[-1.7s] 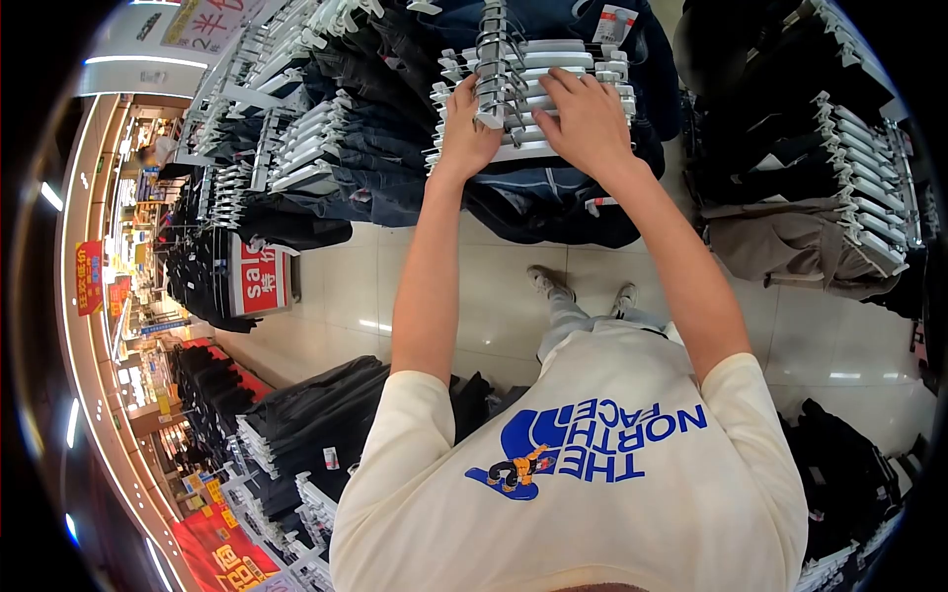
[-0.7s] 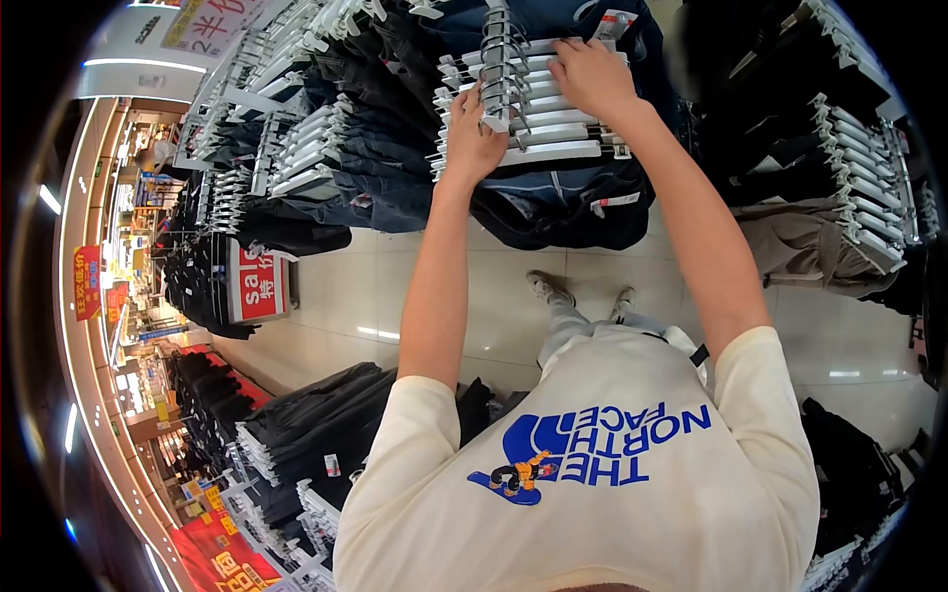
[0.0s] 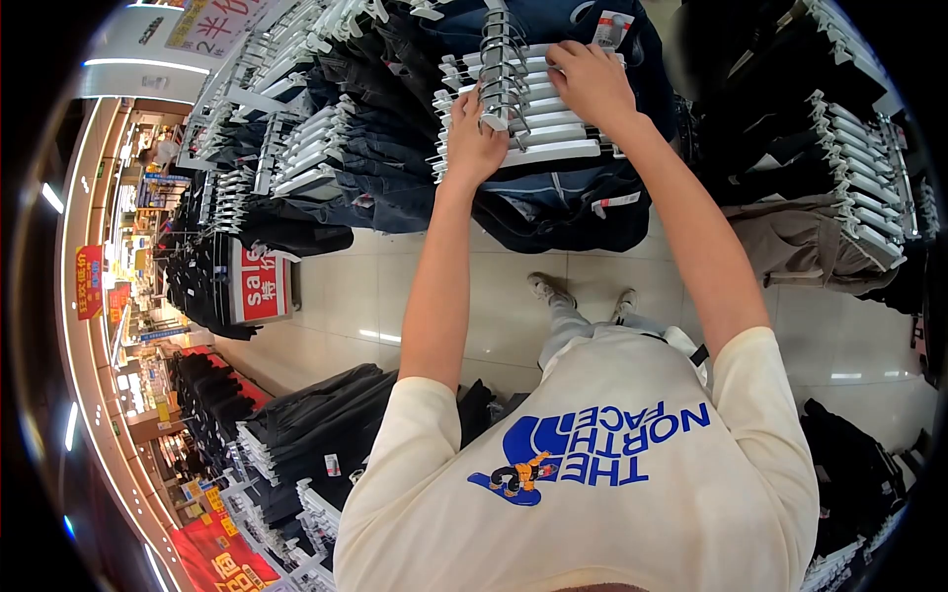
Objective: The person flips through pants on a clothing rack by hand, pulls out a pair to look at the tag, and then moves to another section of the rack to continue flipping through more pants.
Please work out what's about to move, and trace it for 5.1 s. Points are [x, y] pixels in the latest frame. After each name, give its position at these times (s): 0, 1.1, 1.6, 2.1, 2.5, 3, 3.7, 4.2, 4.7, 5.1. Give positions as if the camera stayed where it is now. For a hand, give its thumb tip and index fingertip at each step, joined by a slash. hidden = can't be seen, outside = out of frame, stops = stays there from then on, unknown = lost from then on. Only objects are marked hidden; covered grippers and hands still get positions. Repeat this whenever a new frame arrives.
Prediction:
right hand: [553, 70]/[551, 56] [545, 78]/[549, 74] [551, 80]/[551, 75] [555, 93]/[548, 93] [557, 91]/[545, 85] [553, 107]/[531, 82] [539, 123]/[533, 91] [536, 118]/[531, 96] [536, 133]/[532, 97] [535, 135]/[531, 93]

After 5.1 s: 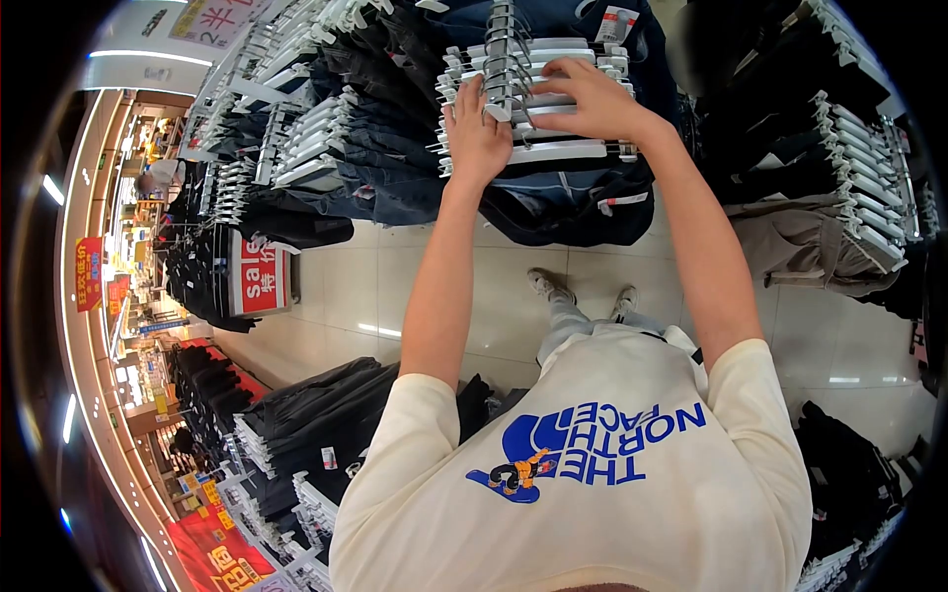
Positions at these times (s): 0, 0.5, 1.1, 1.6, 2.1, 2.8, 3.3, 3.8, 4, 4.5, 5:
left hand: [502, 124]/[490, 102] [493, 118]/[487, 91] [497, 120]/[489, 94] [502, 125]/[494, 102] [504, 129]/[498, 118] [505, 131]/[496, 131] [500, 127]/[499, 120] [499, 124]/[494, 110] [496, 124]/[495, 102] [482, 113]/[480, 74] [501, 93]/[491, 76]
right hand: [538, 127]/[535, 86] [551, 143]/[536, 89] [547, 133]/[538, 91] [549, 114]/[534, 88] [557, 97]/[532, 90] [560, 97]/[533, 89] [559, 98]/[534, 88] [553, 103]/[539, 91] [554, 106]/[537, 94] [554, 100]/[547, 65] [553, 98]/[555, 65]

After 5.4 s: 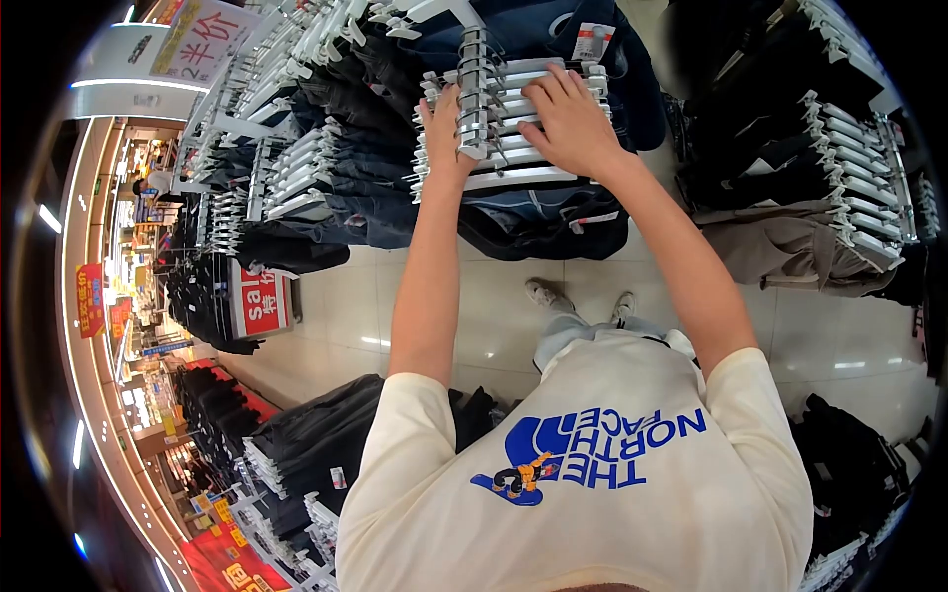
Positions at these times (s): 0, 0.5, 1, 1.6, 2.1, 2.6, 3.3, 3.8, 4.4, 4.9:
left hand: [480, 115]/[477, 92] [473, 97]/[470, 85] [478, 95]/[470, 68] [433, 21]/outside [438, 17]/outside [442, 20]/outside [443, 18]/outside [429, 28]/outside [672, 316]/[707, 330] [752, 368]/[771, 376]
right hand: [525, 121]/[527, 88] [526, 122]/[525, 78] [524, 121]/[524, 80] [520, 125]/[516, 86] [521, 126]/[516, 86] [526, 129]/[516, 90] [516, 124]/[519, 85] [667, 140]/[667, 120] [718, 301]/[725, 292] [725, 372]/[735, 361]

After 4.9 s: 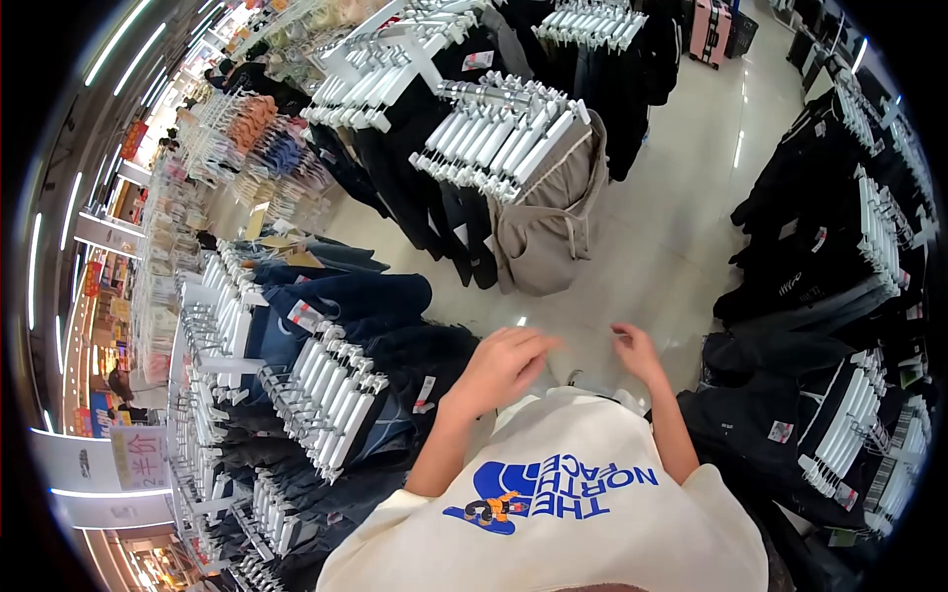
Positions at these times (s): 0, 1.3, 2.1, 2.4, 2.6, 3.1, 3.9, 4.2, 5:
left hand: [542, 358]/[558, 342] [542, 150]/[498, 132] [547, 137]/[498, 113] [537, 141]/[495, 115] [537, 148]/[491, 121] [544, 150]/[494, 133] [542, 149]/[493, 123] stops
right hand: [609, 344]/[609, 328] [590, 107]/[581, 95] [553, 97]/[543, 92] [555, 98]/[546, 95] [555, 100]/[545, 96] stops

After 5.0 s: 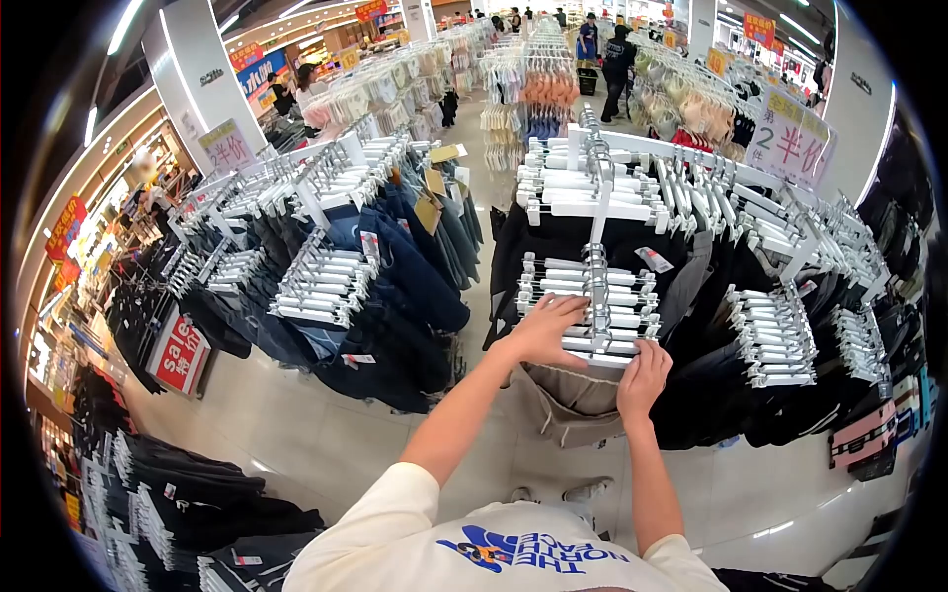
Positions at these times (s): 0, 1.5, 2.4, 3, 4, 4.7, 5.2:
bunch of beige and black pants on white clip hangers: [588, 323] [597, 323] [594, 328] [591, 344] [597, 335] [606, 330] [601, 323]
left hand: [581, 368]/[586, 314] [585, 360]/[580, 317] [584, 356]/[581, 320] [576, 357]/[583, 329] [575, 345]/[578, 323] [572, 350]/[564, 344] [576, 345]/[572, 327]
right hand: [637, 359]/[638, 342] [640, 362]/[645, 347] [639, 361]/[643, 344] [640, 373]/[640, 355] [639, 364]/[638, 344] [642, 358]/[638, 327] [640, 351]/[633, 322]

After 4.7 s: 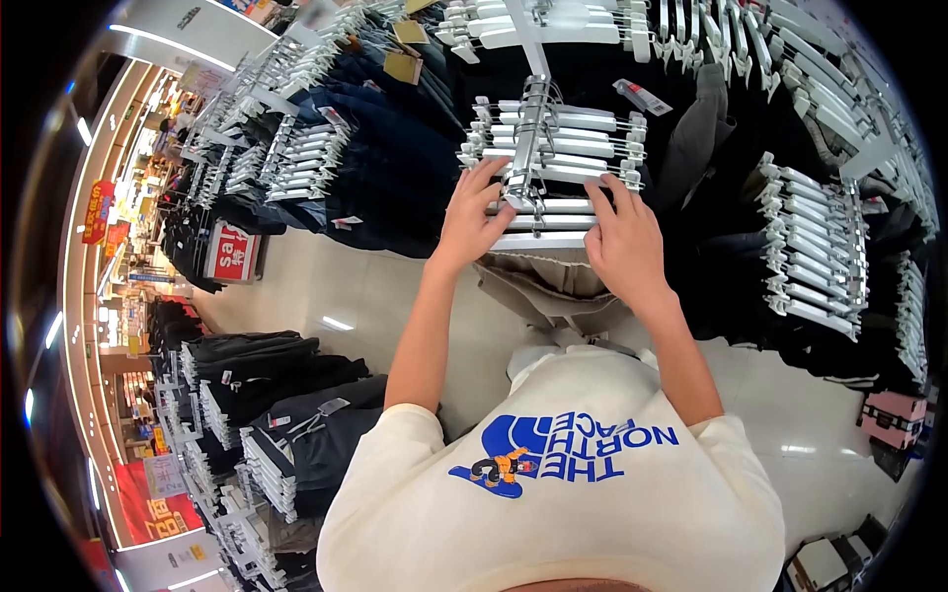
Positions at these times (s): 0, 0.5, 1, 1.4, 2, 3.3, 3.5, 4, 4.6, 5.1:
bunch of beige and black pants on white clip hangers: [552, 185] [544, 176] [539, 171] [542, 176] [546, 185] stops
left hand: [513, 208]/[503, 200] [510, 203]/[503, 181] [509, 184]/[498, 149] [510, 176]/[504, 151] [509, 165]/[505, 151] [510, 158]/[510, 133] [511, 158]/[510, 136] [517, 161]/[507, 134] [523, 157]/[509, 112] [523, 156]/[507, 113]
right hand: [599, 227]/[593, 185] [601, 217]/[593, 177] [593, 212]/[590, 177] [568, 191]/[586, 159] [573, 197]/[587, 168] [572, 159]/[586, 137] [573, 161]/[587, 138] [580, 168]/[588, 141] [577, 164]/[585, 134] [571, 158]/[582, 115]

